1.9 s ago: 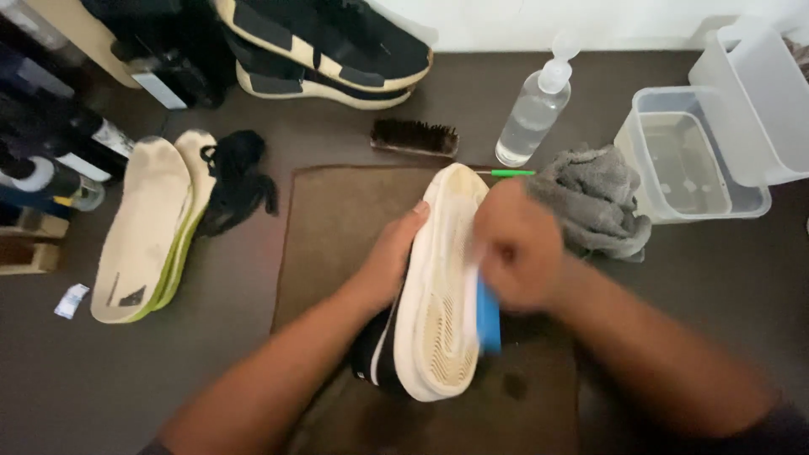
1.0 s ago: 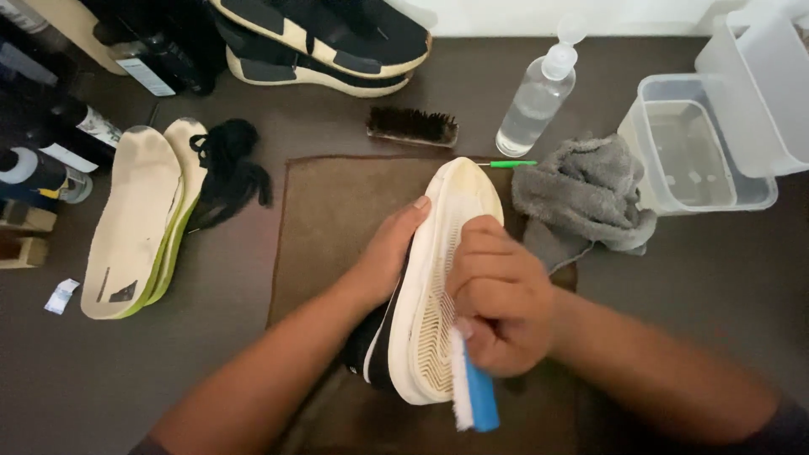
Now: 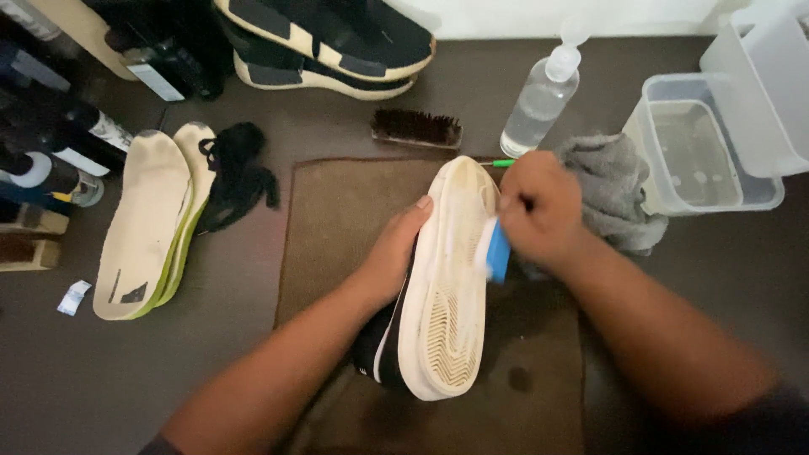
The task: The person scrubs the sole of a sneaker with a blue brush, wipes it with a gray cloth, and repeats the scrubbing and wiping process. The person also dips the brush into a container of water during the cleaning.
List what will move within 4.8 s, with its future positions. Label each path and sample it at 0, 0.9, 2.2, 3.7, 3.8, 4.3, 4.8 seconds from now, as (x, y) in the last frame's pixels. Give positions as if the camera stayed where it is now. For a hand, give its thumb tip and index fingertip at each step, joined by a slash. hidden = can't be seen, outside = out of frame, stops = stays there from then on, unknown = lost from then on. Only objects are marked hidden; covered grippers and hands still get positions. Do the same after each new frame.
blue scrub brush with red handle: (497, 240) (469, 303) (466, 384) (475, 279) (460, 399) (470, 341) (488, 240)
right hand: (499, 200)/(501, 206) (472, 241)/(476, 246) (455, 311)/(458, 318) (474, 246)/(475, 251) (452, 318)/(453, 328) (458, 284)/(468, 290) (484, 204)/(489, 218)

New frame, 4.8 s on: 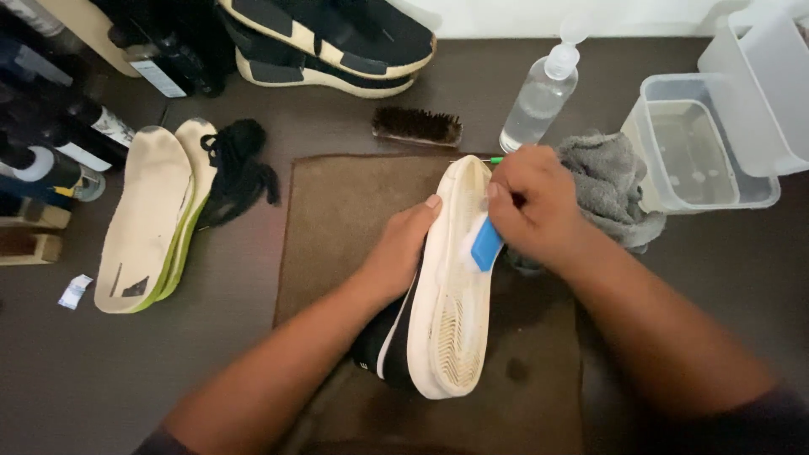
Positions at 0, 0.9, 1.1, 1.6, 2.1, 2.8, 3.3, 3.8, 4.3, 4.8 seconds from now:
black sneaker with cream herringbone sole: (444, 282) (442, 281) (439, 286) (445, 287) (430, 290) (452, 289) (440, 275) (437, 274) (430, 266) (434, 263)
blue scrub brush with red handle: (488, 236) (467, 299) (469, 294) (490, 246) (468, 388) (583, 217) (728, 151) (711, 161) stops
left hand: (434, 202)/(452, 222) (434, 204)/(453, 226) (438, 202)/(454, 225) (444, 206)/(435, 240) (444, 209)/(432, 240) (445, 208)/(459, 236) (428, 194)/(470, 208) (422, 200)/(455, 218) (412, 201)/(448, 223) (415, 202)/(458, 231)
right hand: (485, 201)/(489, 215) (465, 253)/(470, 260) (468, 259)/(477, 272) (482, 199)/(510, 218) (459, 312)/(470, 321) (600, 155)/(590, 177) (731, 190)/(752, 159) (740, 200)/(735, 171) (737, 205)/(727, 172) (737, 198)/(720, 170)

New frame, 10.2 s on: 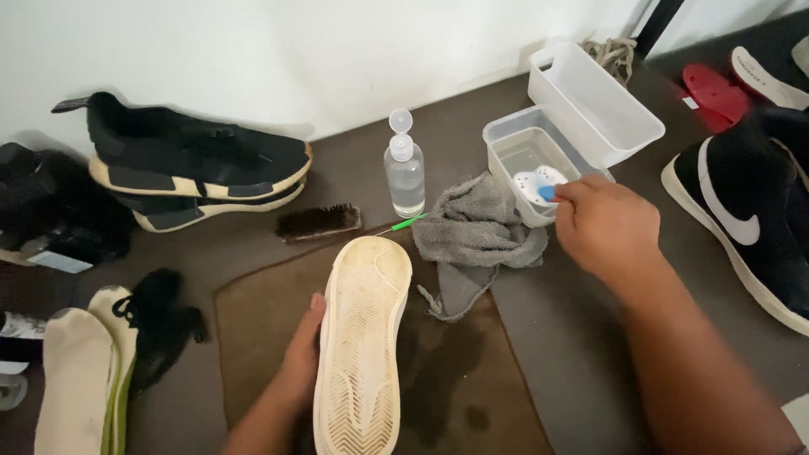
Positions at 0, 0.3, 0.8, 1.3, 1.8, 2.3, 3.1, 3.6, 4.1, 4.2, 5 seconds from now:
blue scrub brush with red handle: (547, 193) (547, 177) (561, 158) (559, 153) (547, 157) (571, 148) (570, 153) (558, 156) (569, 153) (562, 158) (561, 154)
right hand: (570, 200)/(558, 192) (580, 199)/(562, 181) (595, 192)/(585, 159) (574, 191)/(582, 169) (559, 197)/(569, 175) (585, 188)/(589, 167) (587, 193)/(632, 144) (585, 192)/(591, 157) (589, 192)/(614, 146) (587, 193)/(606, 152) (584, 195)/(597, 155)

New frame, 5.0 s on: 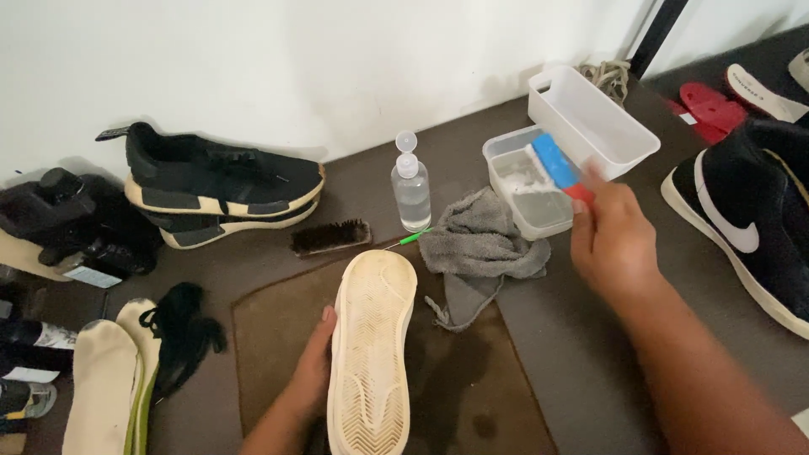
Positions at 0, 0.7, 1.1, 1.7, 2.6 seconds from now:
right hand: (582, 208)/(592, 170) (586, 206)/(588, 174) (585, 208)/(598, 170) (588, 203)/(611, 164) (585, 208)/(593, 175)

